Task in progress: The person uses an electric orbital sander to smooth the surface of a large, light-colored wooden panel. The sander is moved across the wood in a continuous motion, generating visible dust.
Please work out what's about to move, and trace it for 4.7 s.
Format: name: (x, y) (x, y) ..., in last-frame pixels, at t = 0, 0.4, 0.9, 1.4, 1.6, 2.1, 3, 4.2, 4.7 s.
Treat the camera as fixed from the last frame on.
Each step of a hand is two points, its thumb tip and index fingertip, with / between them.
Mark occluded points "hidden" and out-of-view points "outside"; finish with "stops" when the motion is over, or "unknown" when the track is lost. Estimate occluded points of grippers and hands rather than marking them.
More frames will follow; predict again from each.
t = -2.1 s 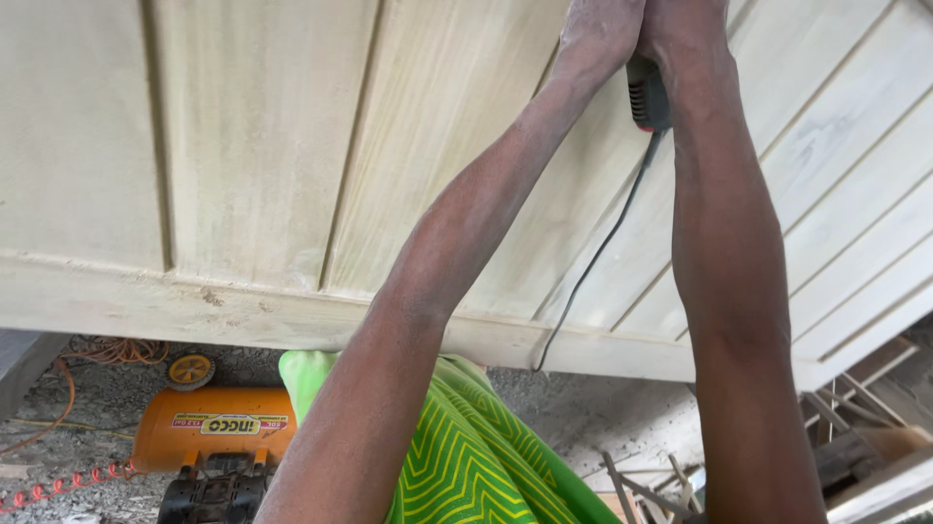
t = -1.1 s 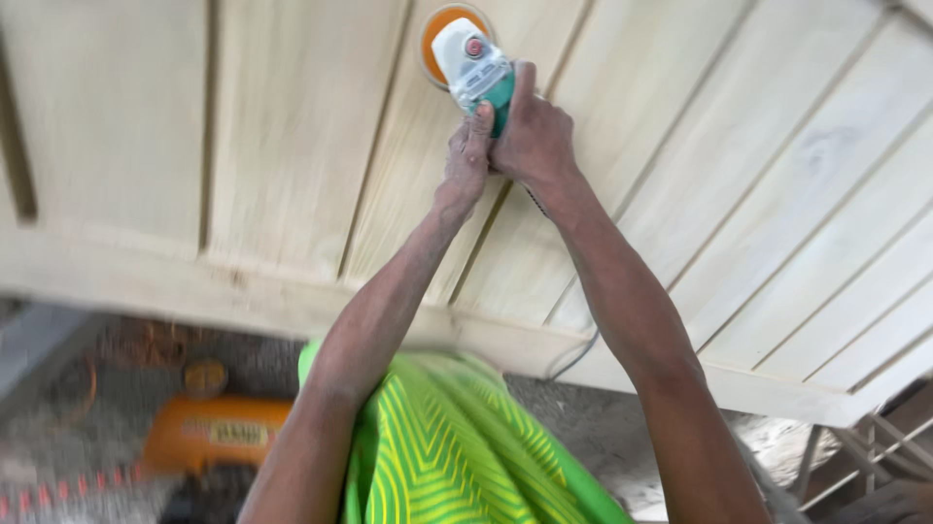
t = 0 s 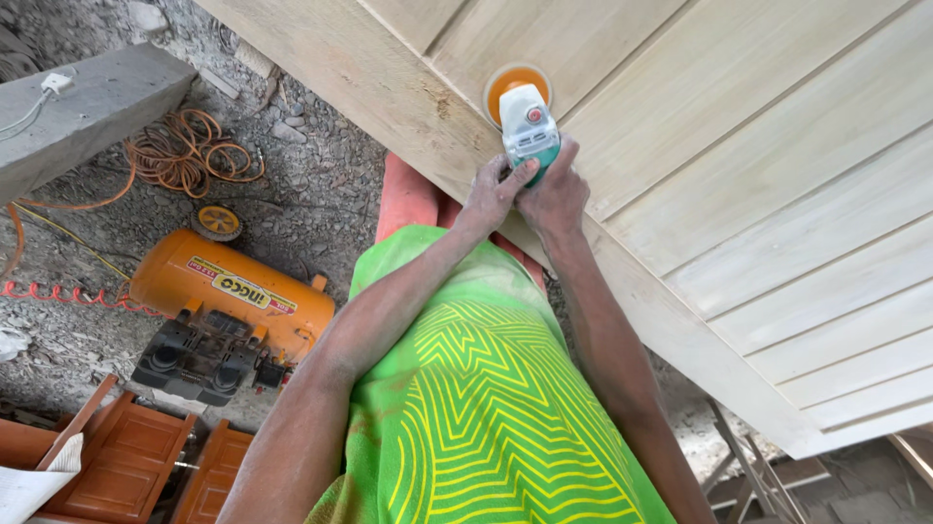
teal and silver electric sander with orange disc: (531, 138) (494, 96) (583, 185) (524, 116) (514, 104) (568, 148) (544, 123) (568, 109) outside
left hand: (534, 164)/(536, 161) (497, 121)/(503, 128) (585, 212)/(559, 206) (531, 145)/(525, 147) (520, 132)/(518, 133) (572, 176)/(557, 170) (549, 144)/(546, 145) (571, 131)/(571, 138) (792, 12)/(744, 17)
right hand: (517, 168)/(561, 137) (487, 133)/(527, 97) (553, 203)/(608, 186) (512, 151)/(554, 124) (506, 140)/(545, 112) (547, 169)/(598, 149) (533, 154)/(576, 131) (585, 137)/(618, 104) (755, 15)/outside

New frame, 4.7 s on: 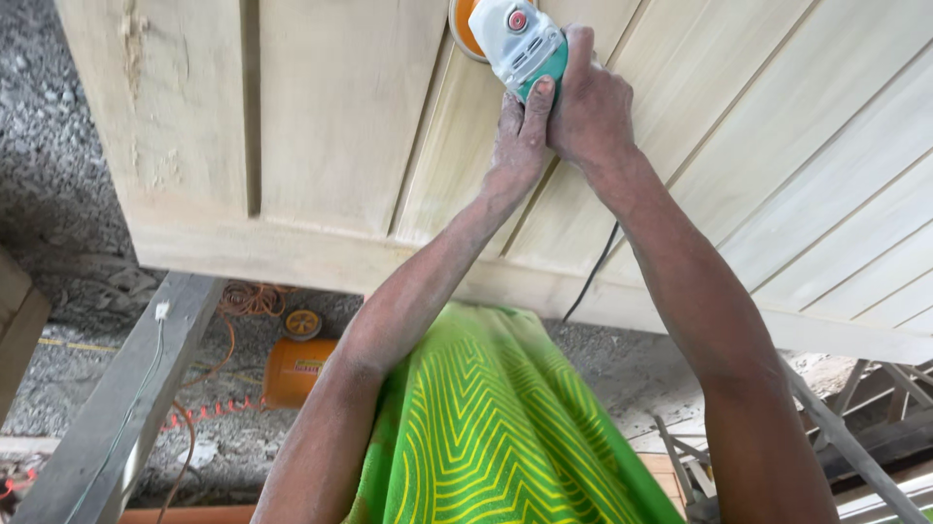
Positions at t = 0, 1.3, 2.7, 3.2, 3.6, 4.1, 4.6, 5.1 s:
teal and silver electric sander with orange disc: (531, 55) outside outside outside outside outside outside (576, 125)
left hand: (546, 81)/(539, 70) outside outside outside outside outside outside (589, 148)/(586, 141)

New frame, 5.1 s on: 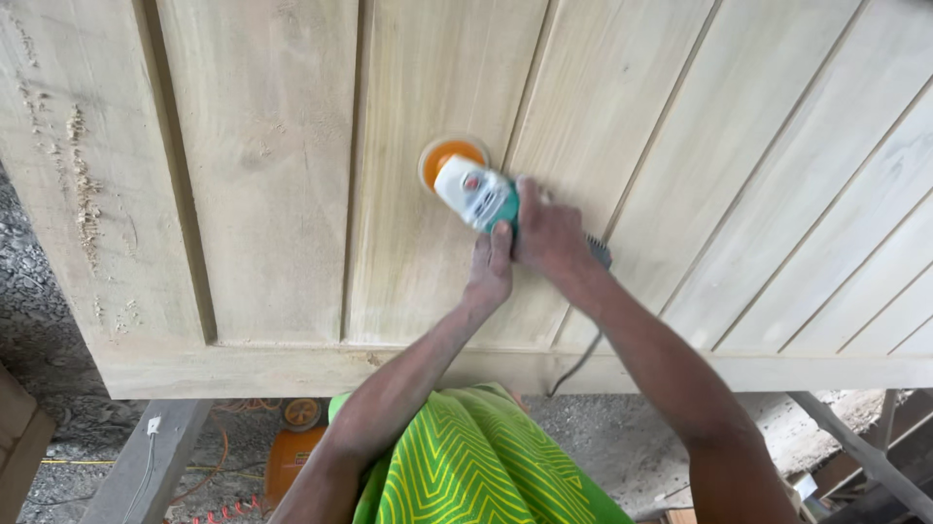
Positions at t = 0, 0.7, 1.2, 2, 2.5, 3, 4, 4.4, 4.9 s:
teal and silver electric sander with orange disc: (490, 204) (562, 51) (473, 285) (466, 308) (450, 293) (477, 246) (561, 117) (432, 294) (446, 247)
left hand: (501, 223)/(507, 212) (568, 65)/(550, 87) (482, 309)/(485, 289) (474, 331)/(475, 312) (454, 323)/(459, 304) (488, 269)/(480, 251) (551, 65)/(543, 82) (436, 317)/(440, 296) (447, 284)/(453, 262)
right hand: (502, 225)/(523, 178) (565, 71)/(597, 38) (478, 308)/(493, 271) (470, 331)/(485, 296) (462, 317)/(472, 285) (478, 266)/(497, 235) (530, 87)/(563, 37) (441, 316)/(452, 273) (451, 278)/(464, 241)

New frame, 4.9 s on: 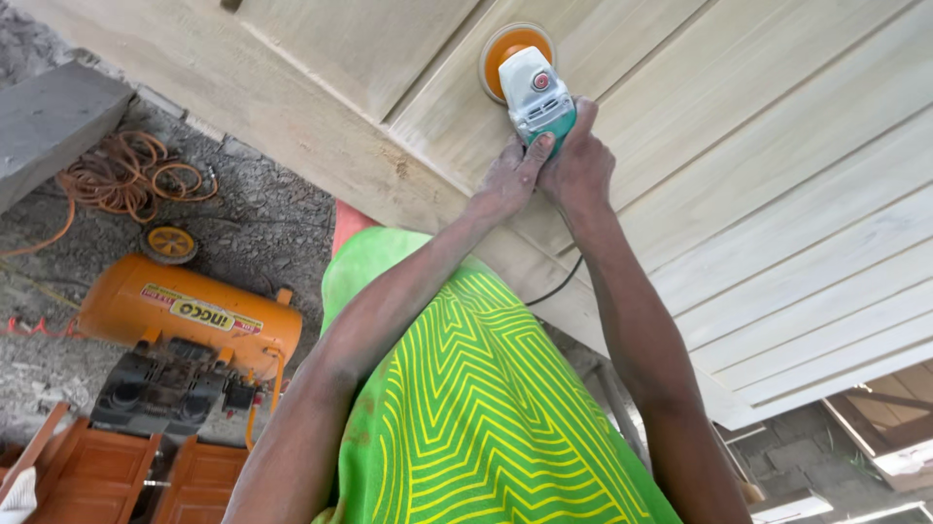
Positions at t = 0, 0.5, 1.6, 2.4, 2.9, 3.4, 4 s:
teal and silver electric sander with orange disc: (542, 112) (556, 109) (572, 59) (483, 119) (364, 106) (310, 67) (411, 127)
left hand: (534, 149)/(524, 140) (560, 134)/(554, 121) (584, 84)/(577, 89) (487, 144)/(487, 141) (362, 128)/(376, 122) (305, 87)/(331, 95) (413, 154)/(421, 166)
right hand: (528, 150)/(569, 113) (558, 141)/(594, 99) (564, 106)/(619, 45) (472, 150)/(517, 108) (363, 135)/(398, 93) (306, 99)/(344, 50) (404, 155)/(440, 128)

